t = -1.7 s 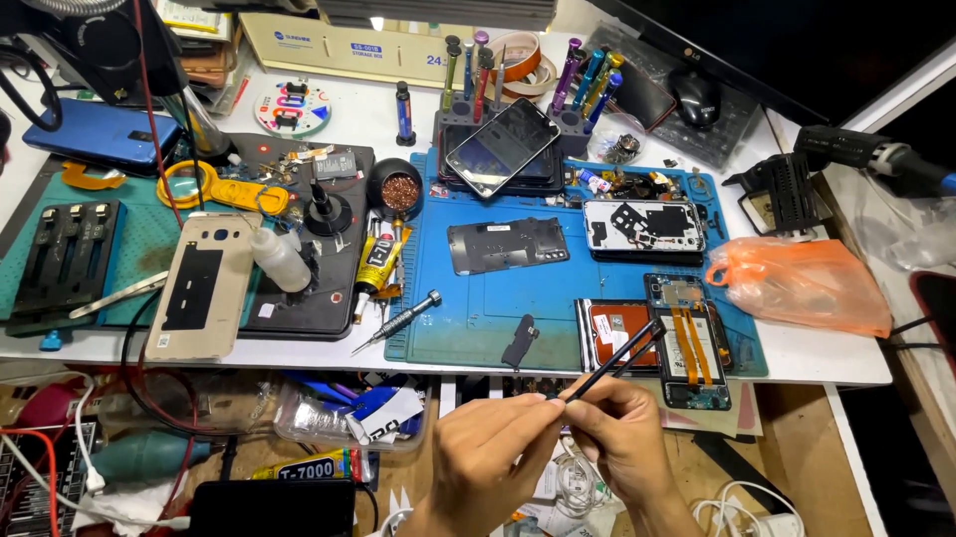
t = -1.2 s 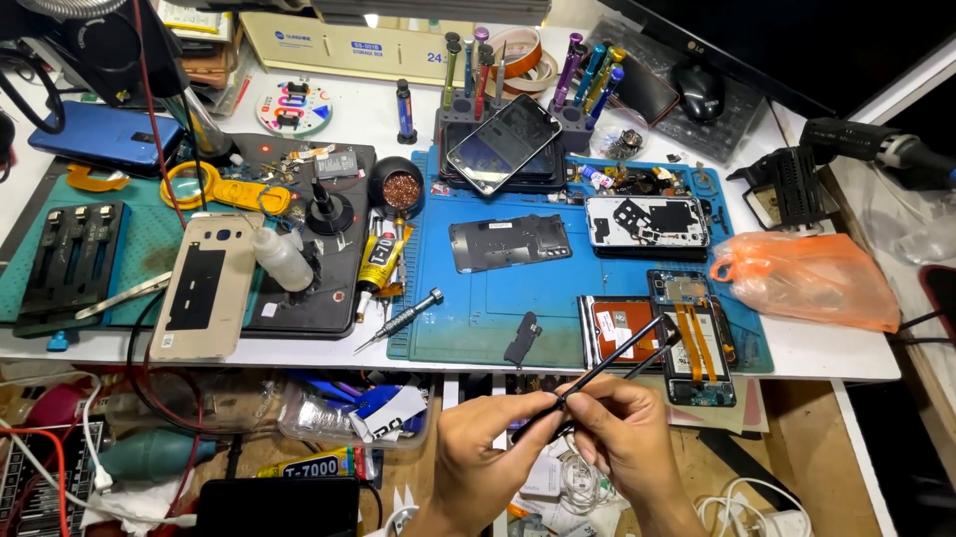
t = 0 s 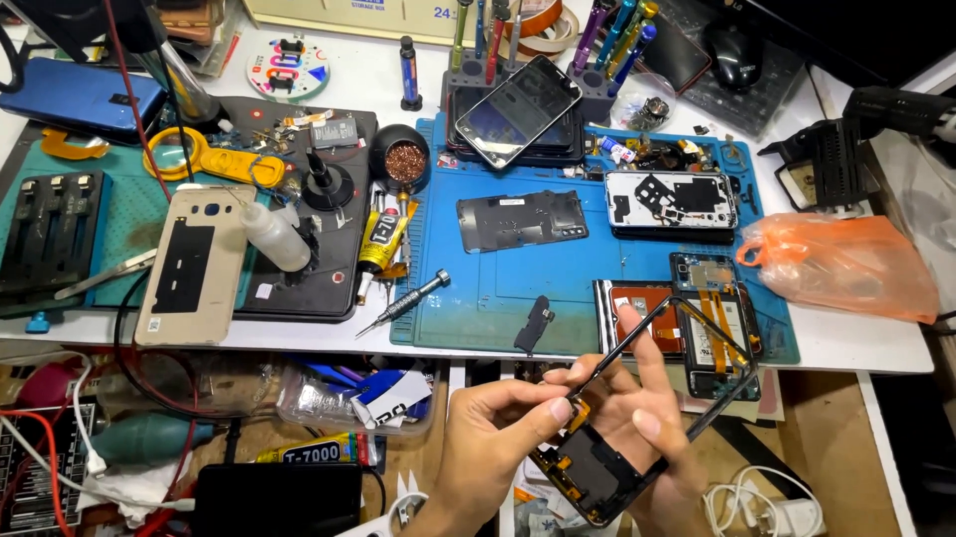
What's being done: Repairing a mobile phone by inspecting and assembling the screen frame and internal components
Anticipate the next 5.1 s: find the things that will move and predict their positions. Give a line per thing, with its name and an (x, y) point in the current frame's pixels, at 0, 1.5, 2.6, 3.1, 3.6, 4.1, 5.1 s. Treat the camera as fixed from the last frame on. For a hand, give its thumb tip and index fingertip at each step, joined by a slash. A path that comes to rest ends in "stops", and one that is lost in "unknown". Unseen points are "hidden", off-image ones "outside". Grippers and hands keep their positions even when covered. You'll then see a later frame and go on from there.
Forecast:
black phone mid-frame: (639, 410) (650, 423) (659, 438) (654, 434) (659, 435) (655, 432) (603, 370)
left hand: (565, 405)/(569, 398) (567, 406)/(577, 399) (570, 420)/(578, 409) (569, 430)/(582, 415) (568, 419)/(580, 412) (567, 420)/(579, 408) (527, 369)/(533, 356)
right hand: (642, 414)/(623, 307) (689, 429)/(664, 305) (695, 462)/(701, 331) (678, 447)/(695, 325) (677, 451)/(685, 326) (674, 444)/(668, 334) (614, 370)/(659, 326)

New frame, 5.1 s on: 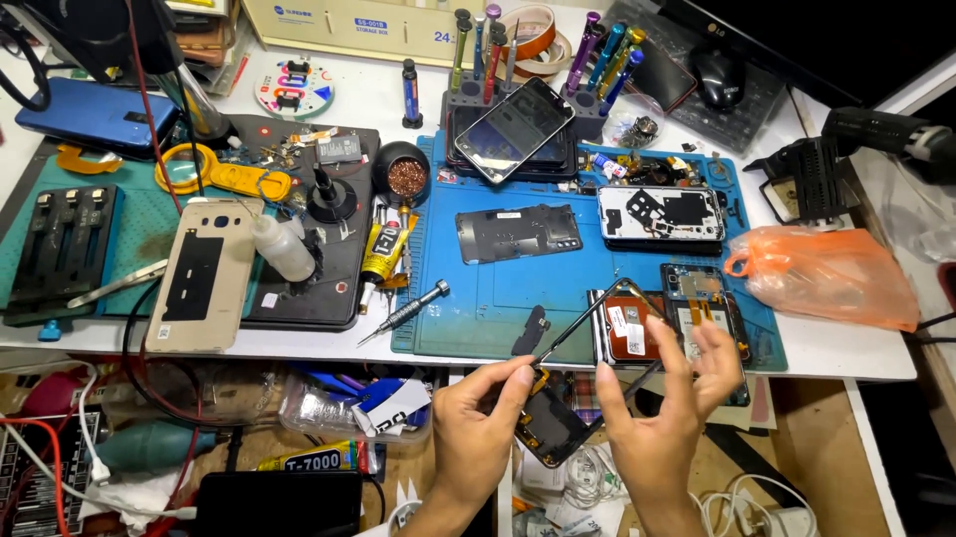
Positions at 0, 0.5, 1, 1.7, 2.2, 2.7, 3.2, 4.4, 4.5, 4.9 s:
black phone mid-frame: (597, 373) (596, 382) (612, 386) (625, 393) stops
left hand: (525, 373)/(531, 360) (547, 387)/(550, 371) (552, 393)/(558, 375) (544, 390)/(553, 376) (548, 400)/(556, 385) (540, 391)/(548, 376) (539, 388)/(550, 375) (544, 392)/(553, 379) (544, 394)/(553, 380) (546, 401)/(554, 386)
right hand: (608, 373)/(650, 330) (568, 387)/(561, 384) (575, 388)/(567, 391) (680, 381)/(743, 336) (643, 384)/(635, 345) (598, 398)/(585, 367) (608, 401)/(583, 342) (616, 394)/(594, 327) stops

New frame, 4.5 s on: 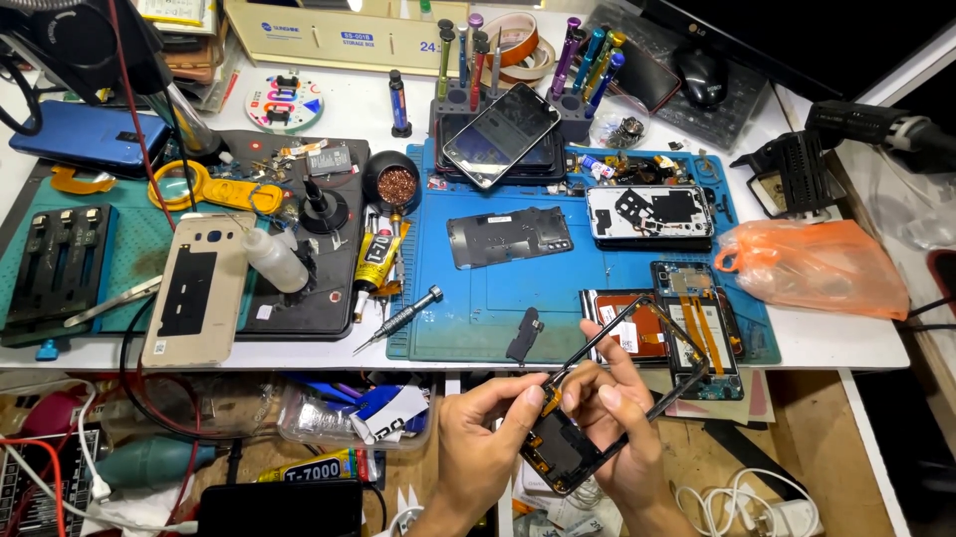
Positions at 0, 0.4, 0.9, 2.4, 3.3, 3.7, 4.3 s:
black phone mid-frame: (612, 392) (612, 392) (613, 393) (623, 407) (628, 414) (639, 414) (640, 424)
left hand: (536, 391)/(545, 377) (537, 398)/(546, 383) (537, 400)/(547, 386) (546, 396)/(557, 382) (551, 391)/(567, 380) (553, 395)/(565, 383) (556, 406)/(562, 396)
right hand: (605, 388)/(584, 324) (603, 387)/(584, 325) (603, 386)/(584, 325) (659, 398)/(624, 314) (690, 396)/(651, 309) (694, 404)/(669, 316) (699, 421)/(686, 328)

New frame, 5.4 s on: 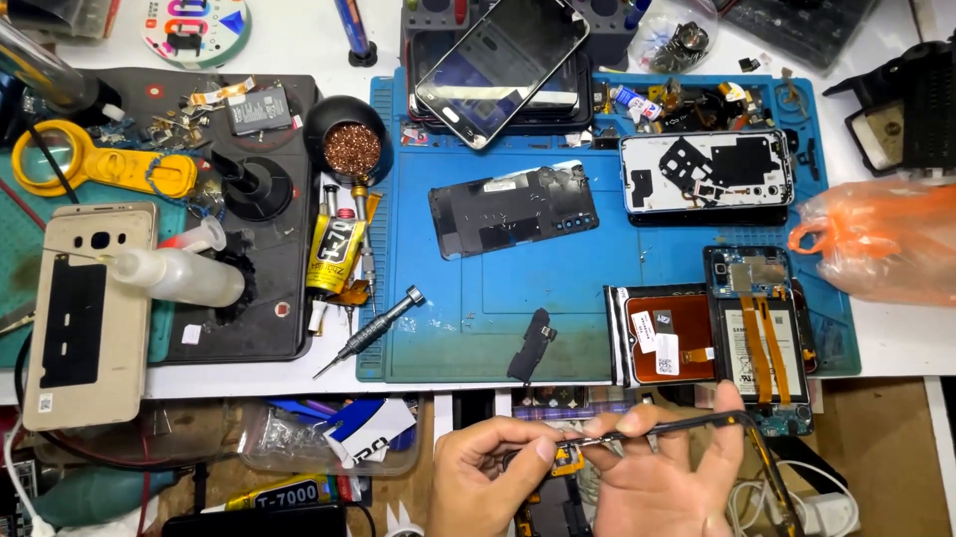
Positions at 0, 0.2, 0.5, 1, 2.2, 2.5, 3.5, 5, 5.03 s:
black phone mid-frame: (665, 485) (664, 491) (663, 501) (662, 509) (650, 479) (657, 497) (659, 486) (666, 475) (667, 476)
left hand: (552, 439)/(562, 436) (556, 448)/(567, 446) (557, 461)/(570, 460) (559, 479)/(567, 474) (533, 449)/(545, 431) (578, 467)/(572, 466) (593, 439)/(578, 462) (619, 452)/(612, 456) (623, 456)/(617, 455)
right hand: (729, 516)/(733, 392) (713, 508)/(767, 434) (770, 488)/(650, 483) outside/(788, 491) (645, 489)/(624, 364) (661, 504)/(610, 395) (707, 536)/(631, 416) (705, 461)/(635, 383) (706, 459)/(635, 378)

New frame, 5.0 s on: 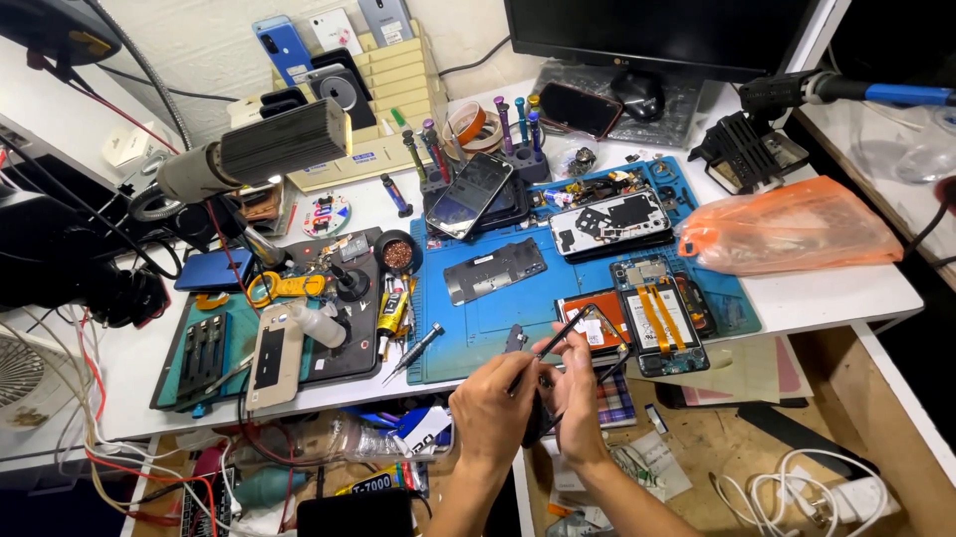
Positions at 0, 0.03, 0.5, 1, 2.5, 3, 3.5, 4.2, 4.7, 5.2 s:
black phone mid-frame: (571, 373) (571, 373) (565, 375) (566, 374) (550, 375) (545, 376) (533, 378) (528, 375) (534, 375) (543, 368)
left hand: (535, 359)/(532, 362) (536, 359)/(533, 360) (532, 362)/(529, 364) (531, 363)/(531, 361) (482, 389)/(479, 372) (484, 391)/(484, 378) (484, 388)/(480, 377) (485, 400)/(480, 396) (483, 389)/(475, 381) (485, 387)/(479, 375)
right hand: (580, 352)/(551, 329) (581, 351)/(551, 327) (570, 357)/(548, 330) (569, 356)/(547, 329) (546, 362)/(536, 325) (547, 358)/(533, 335) (553, 345)/(603, 296) (506, 379)/(503, 373) (525, 375)/(521, 318) (528, 385)/(515, 326)

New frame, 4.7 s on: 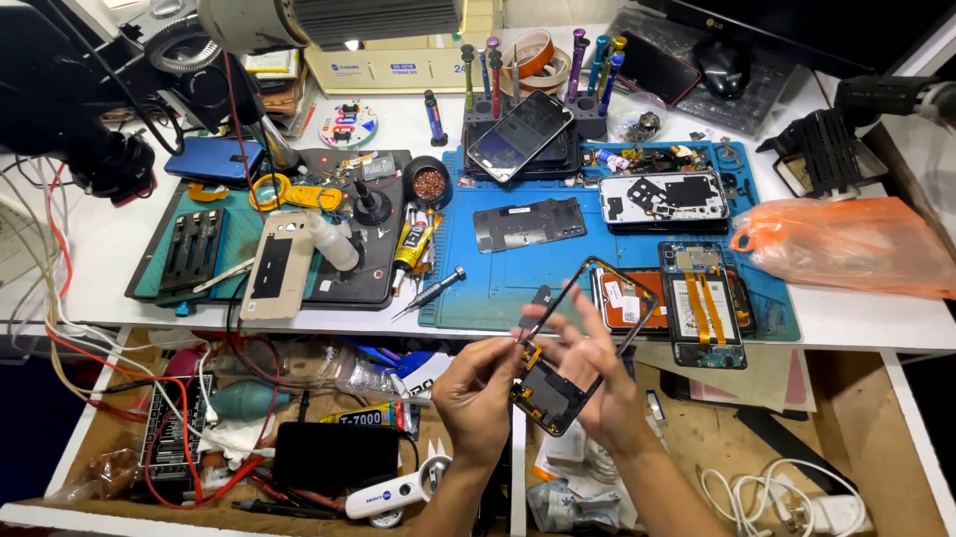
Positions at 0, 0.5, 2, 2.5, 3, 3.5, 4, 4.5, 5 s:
left hand: (520, 350)/(514, 340) (527, 349)/(524, 335) (523, 361)/(518, 338) (525, 371)/(520, 347) (526, 362)/(518, 341) (539, 360)/(513, 333) (540, 360)/(526, 344) (536, 362)/(521, 339) (524, 356)/(501, 317)
right hand: (578, 345)/(573, 284) (569, 356)/(559, 290) (579, 346)/(560, 296) (588, 344)/(552, 299) (577, 343)/(563, 299) (584, 332)/(588, 306) (549, 347)/(541, 343) (552, 342)/(544, 341) (555, 342)/(550, 348)

